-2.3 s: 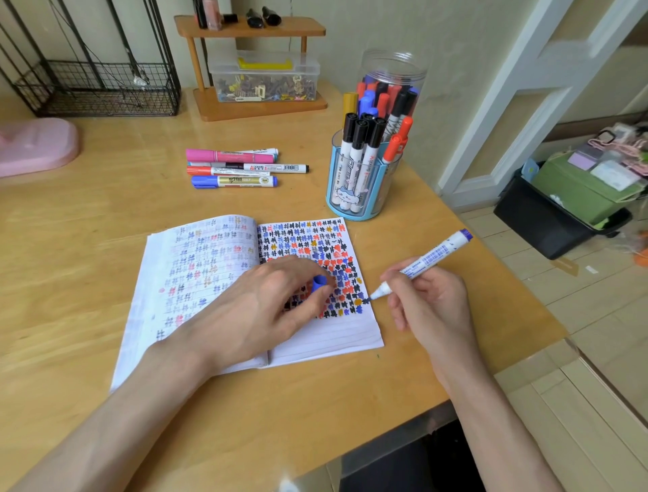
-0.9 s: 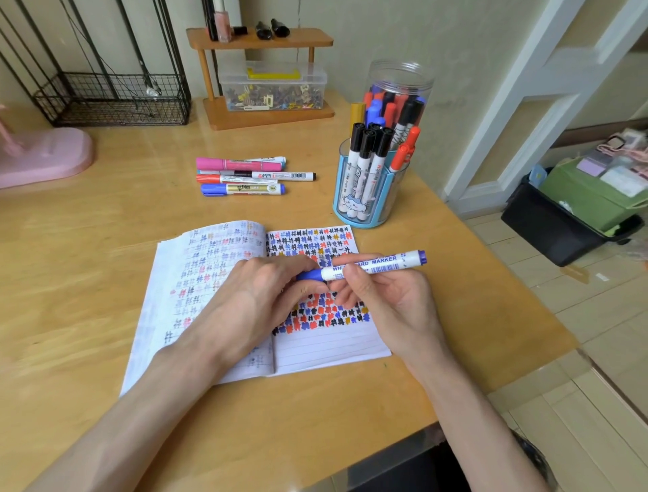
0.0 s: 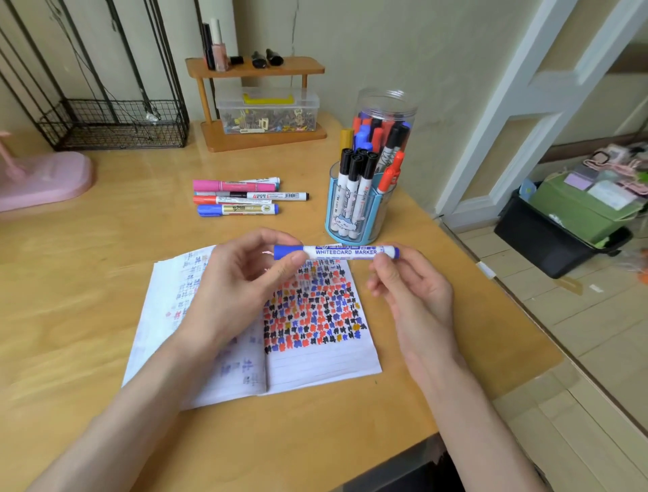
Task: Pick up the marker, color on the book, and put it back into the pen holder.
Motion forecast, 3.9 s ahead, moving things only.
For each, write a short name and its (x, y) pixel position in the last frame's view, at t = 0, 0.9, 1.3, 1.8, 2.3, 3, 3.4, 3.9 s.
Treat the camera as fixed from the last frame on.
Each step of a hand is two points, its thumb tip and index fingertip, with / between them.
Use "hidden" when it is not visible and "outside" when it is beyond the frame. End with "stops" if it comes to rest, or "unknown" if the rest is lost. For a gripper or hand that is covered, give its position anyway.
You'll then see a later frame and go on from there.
blue-capped whiteboard marker with blue lettering: (336, 252) (306, 138) (325, 146) (324, 120) (315, 128) (330, 143) (347, 166) (347, 187)
left hand: (303, 257)/(299, 250) (291, 120)/(293, 106) (315, 127)/(319, 106) (305, 85)/(307, 59) (295, 93)/(280, 70) (319, 113)/(309, 101) (349, 146)/(346, 127) (334, 183)/(331, 158)
right hand: (378, 258)/(375, 250) (358, 260)/(371, 240) (360, 260)/(368, 244) (360, 260)/(366, 245) (355, 261)/(365, 246) stops

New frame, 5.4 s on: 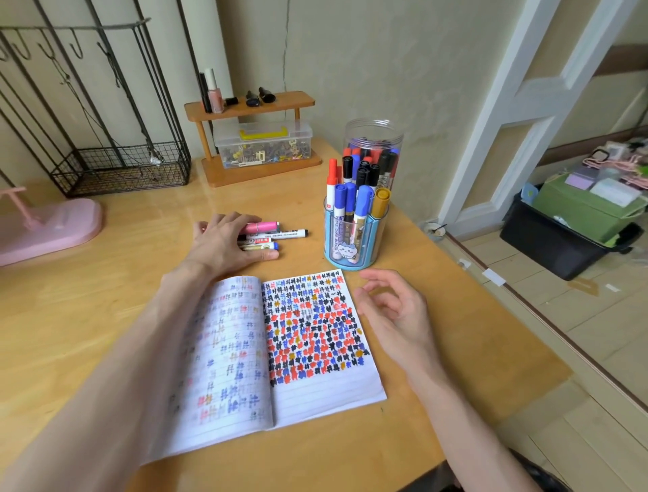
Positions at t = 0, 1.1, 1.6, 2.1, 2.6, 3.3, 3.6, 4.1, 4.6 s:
blue-capped marker with gold label: (251, 246) (251, 246) (282, 268) (358, 300) (352, 305) (354, 318) (352, 316) (345, 323) (346, 320)
pink marker: (253, 228) (260, 266) (237, 270) stops
left hand: (282, 253)/(262, 224) (276, 263)/(259, 275) (297, 269)/(282, 259) (376, 307)/(365, 275) (335, 328)/(321, 324) (326, 325)/(326, 351) (342, 329)/(322, 330) (338, 327)/(322, 357) (332, 317)/(331, 356)
right hand: (356, 292)/(359, 277) (355, 292)/(359, 278) (350, 295)/(353, 282) (344, 310)/(341, 300) (349, 297)/(348, 300) (352, 297)/(348, 305) (352, 288)/(351, 317) (356, 292)/(347, 313) (351, 289)/(345, 316)

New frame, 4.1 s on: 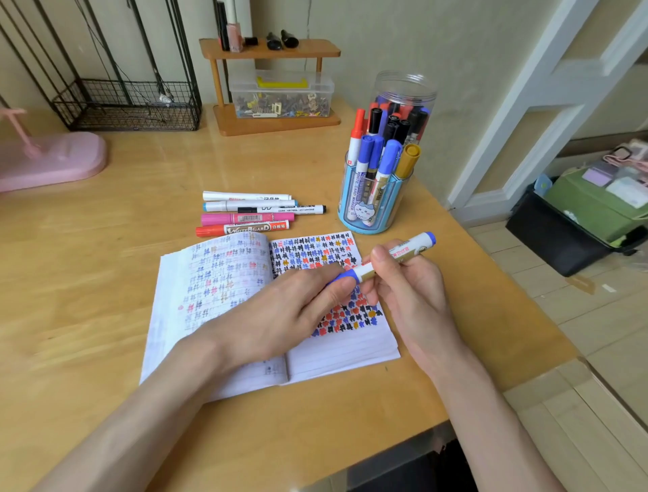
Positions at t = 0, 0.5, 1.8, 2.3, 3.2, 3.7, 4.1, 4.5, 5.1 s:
blue-capped marker with gold label: (383, 260) (382, 261) (382, 264) (416, 253) (429, 286) (427, 287) (433, 287) (427, 287) (381, 269)
left hand: (354, 281)/(335, 309) (349, 270)/(343, 310) (351, 276)/(351, 310) (309, 259)/(314, 288) (327, 280)/(322, 290) (327, 282)/(321, 291) (327, 282)/(317, 293) (326, 286)/(323, 287) (334, 301)/(329, 289)
right hand: (377, 247)/(364, 268) (372, 243)/(361, 273) (361, 252)/(365, 275) (394, 241)/(395, 263) (396, 291)/(405, 297) (393, 292)/(402, 297) (398, 290)/(407, 295) (394, 290)/(404, 298) (365, 267)/(369, 271)

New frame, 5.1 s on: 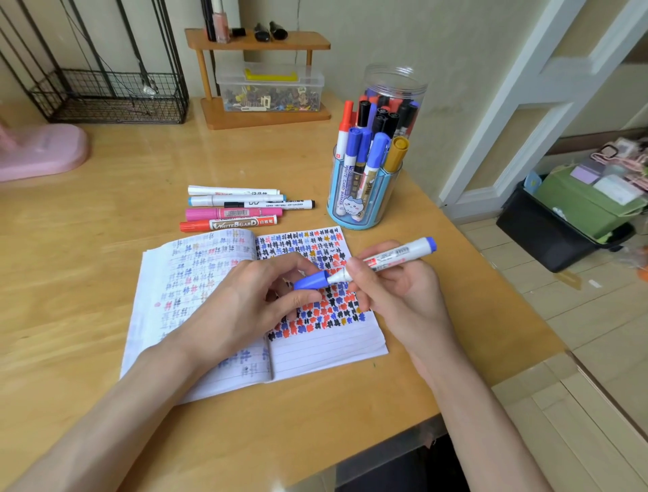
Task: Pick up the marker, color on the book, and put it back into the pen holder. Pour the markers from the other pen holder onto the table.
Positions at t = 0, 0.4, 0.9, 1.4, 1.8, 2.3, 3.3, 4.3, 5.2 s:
blue-capped marker with gold label: (369, 264) (354, 266) (353, 267) (347, 264) (448, 286) outside hidden hidden hidden
red whiteboard marker: (229, 223) (229, 223) (229, 223) (229, 223) (229, 223) (229, 223) (229, 223) (231, 223) (347, 240)
left hand: (321, 297)/(316, 284) (314, 284)/(316, 278) (312, 278)/(310, 291) (315, 280)/(312, 270) (384, 312)/(391, 296) (476, 345)/(471, 325) (456, 320)/(465, 308) (197, 228)/(192, 222) (306, 262)/(293, 279)
right hand: (352, 262)/(356, 266) (359, 255)/(339, 260) (355, 261)/(336, 264) (385, 257)/(380, 252) (484, 266)/(473, 268) outside (555, 343)/(563, 330) (287, 247)/(292, 235) (327, 234)/(323, 260)

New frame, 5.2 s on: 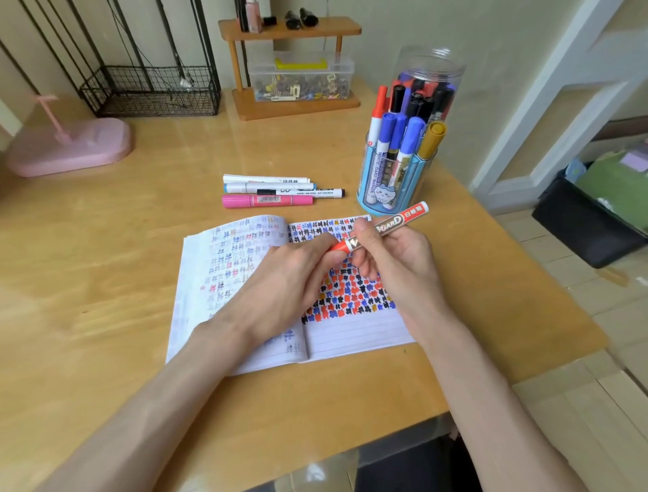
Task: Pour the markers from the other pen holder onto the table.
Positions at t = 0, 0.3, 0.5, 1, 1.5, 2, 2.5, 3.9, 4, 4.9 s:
red whiteboard marker: (379, 228) (386, 229) (391, 228) (387, 230) (436, 251) (456, 271) (453, 271) (441, 219) (423, 206) (375, 235)
left hand: (339, 248)/(326, 265) (343, 251)/(329, 278) (345, 247)/(341, 277) (348, 252)/(329, 270) (334, 255)/(322, 266) (354, 282)/(343, 279) (354, 283)/(345, 280) (345, 271)/(339, 261) (340, 264)/(334, 257) (334, 254)/(333, 255)
right hand: (360, 221)/(355, 247) (365, 224)/(357, 244) (368, 223)/(360, 241) (367, 223)/(361, 251) (412, 247)/(407, 254) (430, 273)/(428, 280) (428, 273)/(427, 282) (416, 213)/(412, 223) (400, 203)/(396, 215) (356, 241)/(356, 237)

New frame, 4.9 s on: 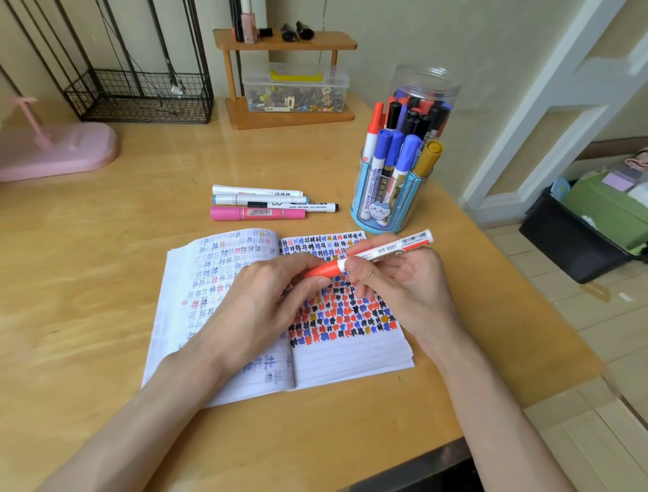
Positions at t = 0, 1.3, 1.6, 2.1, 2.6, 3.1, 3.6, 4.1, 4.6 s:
red whiteboard marker: (370, 255) (350, 156) (347, 98) (366, 156) stops
pink marker: (258, 213) (258, 213) (258, 213) (258, 213) (259, 212) (262, 195) (379, 251) (378, 251) (356, 240)
left hand: (327, 274)/(326, 274) (326, 132)/(330, 132) (332, 63)/(336, 61) (377, 147)/(368, 113) (239, 225)/(239, 212) (227, 199)/(228, 197) (344, 275)/(334, 272) (323, 273)/(332, 291) (327, 271)/(303, 274)
right hand: (350, 261)/(350, 256) (383, 233)/(395, 197) (378, 235)/(393, 203) (379, 234)/(391, 205) (368, 246)/(378, 221) (368, 248)/(375, 226) (370, 244)/(360, 263) (366, 243)/(355, 260) (340, 236)/(338, 256)

